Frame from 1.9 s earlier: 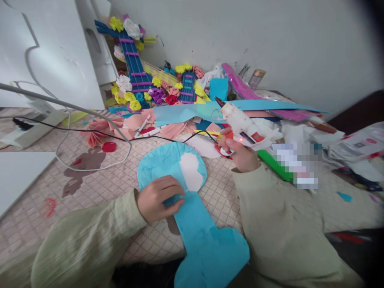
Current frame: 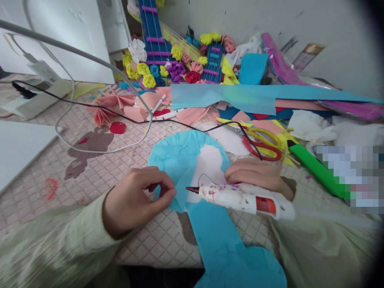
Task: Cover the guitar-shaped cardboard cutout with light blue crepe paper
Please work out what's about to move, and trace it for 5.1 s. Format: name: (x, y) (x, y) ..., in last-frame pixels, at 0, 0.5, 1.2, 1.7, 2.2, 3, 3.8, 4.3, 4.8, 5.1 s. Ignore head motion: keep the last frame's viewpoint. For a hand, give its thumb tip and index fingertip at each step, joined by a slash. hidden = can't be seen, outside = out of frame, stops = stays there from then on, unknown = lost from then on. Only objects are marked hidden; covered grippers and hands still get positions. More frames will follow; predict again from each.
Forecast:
white hot glue gun: (243, 199) (236, 198) (236, 200) (236, 200) (235, 199) hidden (232, 180) (233, 176) (234, 171) (235, 169)

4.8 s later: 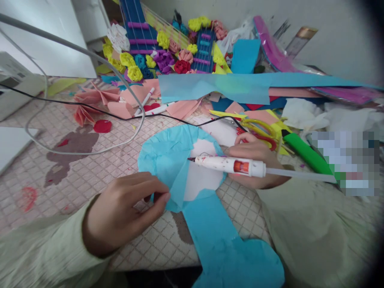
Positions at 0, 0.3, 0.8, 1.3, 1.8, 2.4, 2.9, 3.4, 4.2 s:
white hot glue gun: (229, 166) (229, 163) (226, 162) (225, 161) (231, 164) (242, 210) (235, 209) stops
guitar-shaped cutout covered in blue paper: (202, 209) (202, 209) (201, 209) (201, 210) (201, 210) (203, 218) stops
right hand: (228, 170)/(241, 170) (227, 166)/(241, 168) (224, 165)/(242, 167) (225, 164)/(239, 167) (230, 168)/(249, 172) (234, 185)/(245, 195) (231, 187)/(245, 198) (229, 186)/(241, 195) (230, 185)/(240, 196)

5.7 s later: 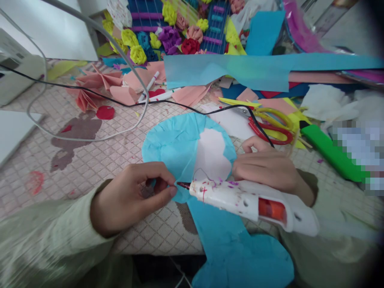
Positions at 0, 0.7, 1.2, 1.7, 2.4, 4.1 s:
white hot glue gun: (250, 202) (249, 203) (249, 205) (251, 207) (249, 210) hidden
guitar-shaped cutout covered in blue paper: (209, 210) (209, 210) (209, 212) (209, 213) (208, 216) (206, 199)
left hand: (175, 189)/(173, 193) (176, 184)/(173, 192) (173, 185)/(172, 193) (173, 183)/(171, 193) (173, 184)/(169, 192) (176, 175)/(188, 177)
right hand: (240, 177)/(255, 189) (240, 176)/(254, 190) (240, 180)/(257, 192) (240, 179)/(257, 191) (241, 187)/(265, 195) unknown

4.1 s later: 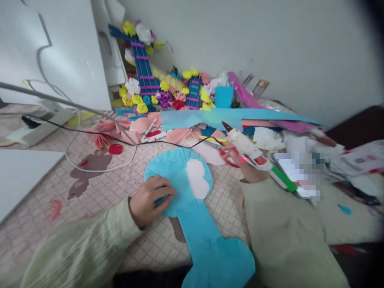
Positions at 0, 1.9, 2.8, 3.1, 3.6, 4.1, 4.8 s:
guitar-shaped cutout covered in blue paper: (193, 214) (179, 226) (152, 236) stops
thin wooden stick: hidden hidden (182, 183) (182, 184) (176, 192) (173, 201) (177, 202)
left hand: (170, 194)/(178, 195) (132, 178)/(135, 163) (134, 186)/(143, 173) (134, 186)/(143, 172) (136, 188)/(143, 173) stops

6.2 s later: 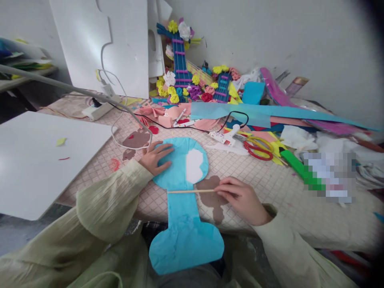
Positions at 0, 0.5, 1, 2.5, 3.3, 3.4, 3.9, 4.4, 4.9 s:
thin wooden stick: (193, 191) (192, 186) (194, 189) (184, 179) (190, 177) (191, 176) (195, 171) (210, 167) (287, 186)
left hand: (170, 162)/(173, 150) (167, 180)/(178, 170) (172, 201)/(178, 192) (169, 185)/(177, 170) (181, 186)/(191, 159) (183, 184)/(192, 158) (193, 175)/(197, 150) (191, 148)/(194, 128) (183, 161)/(187, 156)
right hand: (220, 189)/(214, 192) (220, 190)/(210, 189) (223, 191)/(210, 192) (196, 193)/(188, 190) (195, 190)/(193, 177) (195, 191)/(194, 176) (201, 187)/(200, 174) (233, 185)/(225, 175) (313, 216)/(307, 208)

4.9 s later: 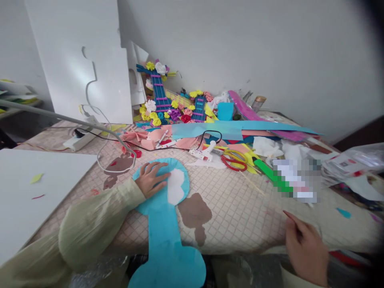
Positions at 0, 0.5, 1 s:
left hand: (165, 183)/(170, 176) (166, 180)/(171, 177) (166, 174)/(165, 175)
right hand: (288, 222)/(284, 214) (284, 215)/(281, 211) (278, 205)/(279, 202)

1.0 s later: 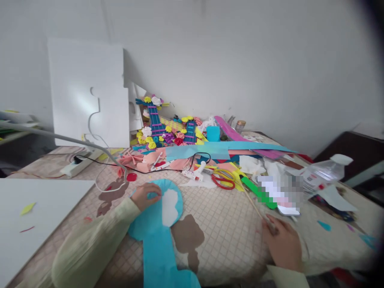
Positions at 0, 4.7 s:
guitar-shaped cutout covered in blue paper: (158, 242) (157, 227)
thin wooden stick: (256, 208) (248, 198)
light blue crepe paper strip: (197, 151) (191, 256)
left hand: (160, 197)/(160, 198) (132, 210)/(132, 201)
right hand: (266, 222)/(268, 219) (252, 220)/(252, 215)

